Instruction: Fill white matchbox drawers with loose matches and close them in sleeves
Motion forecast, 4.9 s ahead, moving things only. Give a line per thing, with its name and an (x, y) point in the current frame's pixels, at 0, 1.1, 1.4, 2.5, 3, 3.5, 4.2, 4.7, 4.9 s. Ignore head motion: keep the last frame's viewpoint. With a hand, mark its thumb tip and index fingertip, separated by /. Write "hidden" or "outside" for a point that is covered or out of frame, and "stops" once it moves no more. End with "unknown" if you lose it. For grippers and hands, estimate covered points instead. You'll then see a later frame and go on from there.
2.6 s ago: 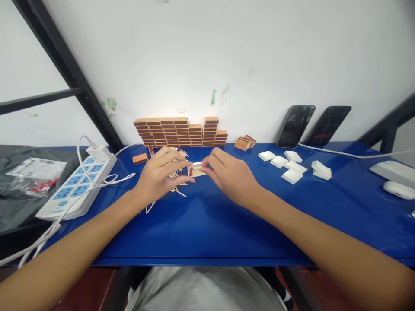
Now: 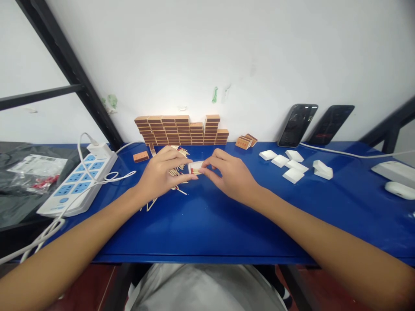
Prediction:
white matchbox drawer: (196, 168) (188, 156) (189, 161) (197, 173) (185, 156) (186, 157) stops
red-tipped wooden match: (182, 191) (183, 189) (194, 182) hidden hidden hidden hidden hidden hidden
red-tipped wooden match: hidden hidden hidden hidden hidden hidden (186, 178) (197, 197) (196, 200)
left hand: (197, 180)/(197, 165) (189, 164)/(182, 153) (191, 169)/(185, 160) (197, 182)/(194, 169) (187, 160)/(179, 154) (187, 161)/(180, 154) (188, 161)/(181, 155) (188, 165)/(182, 155) (189, 167)/(182, 157)
right hand: (203, 170)/(203, 170) (190, 186)/(193, 188) (203, 179)/(206, 180) (205, 171)/(205, 172) (192, 176)/(191, 178) (189, 178)/(189, 178) (193, 176)/(194, 179) (199, 201)/(203, 198) (201, 199)/(205, 201)

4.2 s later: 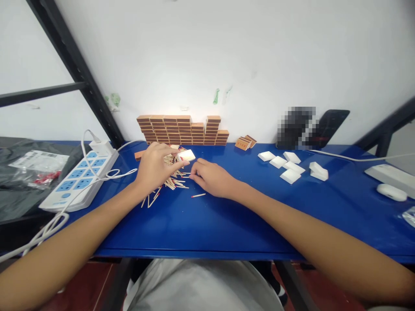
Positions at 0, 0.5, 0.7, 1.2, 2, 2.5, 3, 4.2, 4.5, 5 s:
white matchbox drawer: (187, 156) (188, 158) (188, 159) (199, 175) (185, 155) (187, 156) (187, 157) (190, 162) (186, 156) (188, 161)
red-tipped wooden match: (187, 176) (197, 195) (197, 197) hidden hidden hidden hidden hidden hidden hidden
red-tipped wooden match: hidden hidden hidden hidden (182, 187) (181, 187) (183, 186) (191, 167) hidden hidden
red-tipped wooden match: hidden hidden hidden hidden hidden hidden hidden hidden (177, 182) (193, 181)
left hand: (189, 160)/(182, 154) (189, 164)/(183, 154) (190, 165)/(183, 156) (199, 184)/(197, 172) (187, 160)/(180, 154) (189, 163)/(183, 154) (189, 164)/(182, 154) (193, 170)/(187, 160) (189, 160)/(180, 154) (190, 168)/(183, 157)
right hand: (194, 175)/(194, 177) (199, 199)/(204, 196) (201, 197)/(205, 199) (204, 170)/(206, 172) (188, 182)/(189, 182) (187, 187)/(189, 190) (189, 185)/(191, 187) (197, 169)/(197, 172) (182, 185)/(184, 183) (201, 177)/(201, 179)

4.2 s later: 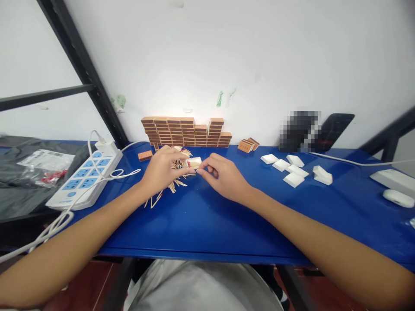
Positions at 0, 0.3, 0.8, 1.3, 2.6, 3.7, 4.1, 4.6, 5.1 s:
white matchbox drawer: (193, 163) (189, 158) (191, 162) (198, 169) (189, 153) stops
red-tipped wooden match: hidden (179, 183) (195, 182) (198, 168) hidden hidden hidden hidden hidden
left hand: (195, 172)/(190, 161) (192, 161)/(183, 156) (192, 169)/(186, 159) (198, 178)/(194, 167) (190, 157)/(182, 152) stops
right hand: (200, 171)/(200, 173) (184, 186)/(186, 184) (203, 179)/(203, 181) (206, 168)/(206, 169) (185, 178)/(186, 178) (190, 176)/(188, 179) (196, 177)/(183, 181) (192, 181)/(192, 182) (184, 183)/(186, 183)

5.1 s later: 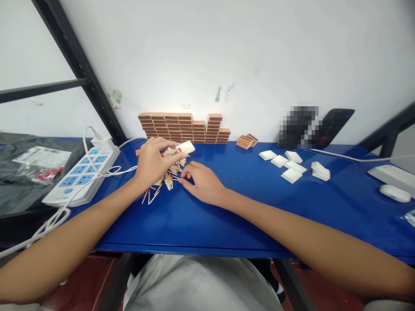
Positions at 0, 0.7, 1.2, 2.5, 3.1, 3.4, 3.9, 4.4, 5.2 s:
white matchbox drawer: (185, 148) (187, 157) (196, 167) (183, 150) (184, 150) (184, 150) (187, 162) (193, 164) (184, 151)
red-tipped wooden match: (177, 179) (193, 169) (196, 166) hidden hidden hidden hidden hidden hidden
red-tipped wooden match: hidden hidden hidden hidden (182, 175) (181, 176) (190, 164) hidden hidden
left hand: (185, 152)/(180, 148) (189, 164)/(182, 154) (195, 177)/(193, 163) (186, 153)/(178, 148) (186, 152)/(179, 147) (186, 153)/(179, 148) (189, 169)/(183, 160) (193, 172)/(189, 161) (186, 154)/(178, 149)
right hand: (182, 180)/(183, 180) (200, 168)/(200, 170) (202, 166)/(202, 166) (186, 173)/(187, 176) (188, 172)/(188, 176) (186, 175)/(189, 178) (198, 164)/(199, 165) (199, 161)/(199, 163) (189, 171)/(189, 174)

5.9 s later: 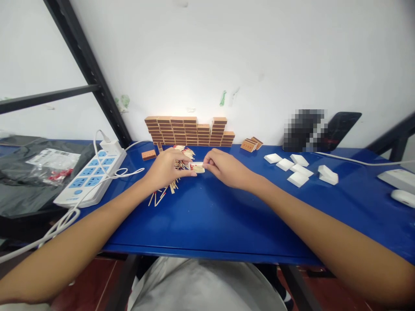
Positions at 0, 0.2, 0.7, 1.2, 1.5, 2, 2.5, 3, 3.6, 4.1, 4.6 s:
white matchbox drawer: (197, 168) (200, 169) (193, 160) (186, 151) (186, 151) (187, 151) (193, 162) (199, 168) (199, 167) (199, 168) (200, 171)
small bunch of matches: hidden hidden hidden hidden hidden (177, 183) (197, 180) (198, 167) (199, 166) stops
left hand: (197, 175)/(193, 165) (200, 178)/(197, 167) (195, 166)/(188, 158) (188, 153)/(180, 152) (188, 154)/(180, 151) (189, 154)/(181, 151) (195, 168)/(190, 159) (199, 177)/(195, 164) (198, 176)/(194, 164) (198, 176)/(194, 164) (199, 178)/(196, 168)
right hand: (205, 165)/(206, 167) (205, 166)/(205, 167) (205, 160)/(204, 161) (189, 171)/(191, 173) (177, 182)/(183, 184) (184, 187)/(185, 190) (207, 180)/(205, 185) (203, 168)/(203, 170) (204, 166)/(207, 167) (207, 169)/(207, 171) (206, 169)/(208, 169)

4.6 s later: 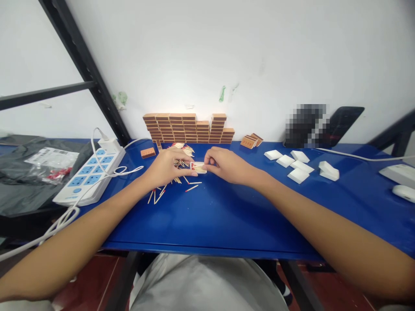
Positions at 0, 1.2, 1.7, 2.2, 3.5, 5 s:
white matchbox drawer: (199, 168) (199, 169) (200, 172) (200, 173) (192, 159) (188, 153)
left hand: (198, 176)/(195, 165) (199, 176)/(195, 166) (200, 179)/(197, 169) (200, 180)/(197, 170) (194, 162)/(186, 158) (191, 157)/(183, 153)
right hand: (205, 167)/(207, 167) (204, 168)/(204, 168) (203, 170)/(203, 172) (202, 169)/(204, 170) (197, 185)/(199, 183) (187, 179)/(190, 179)

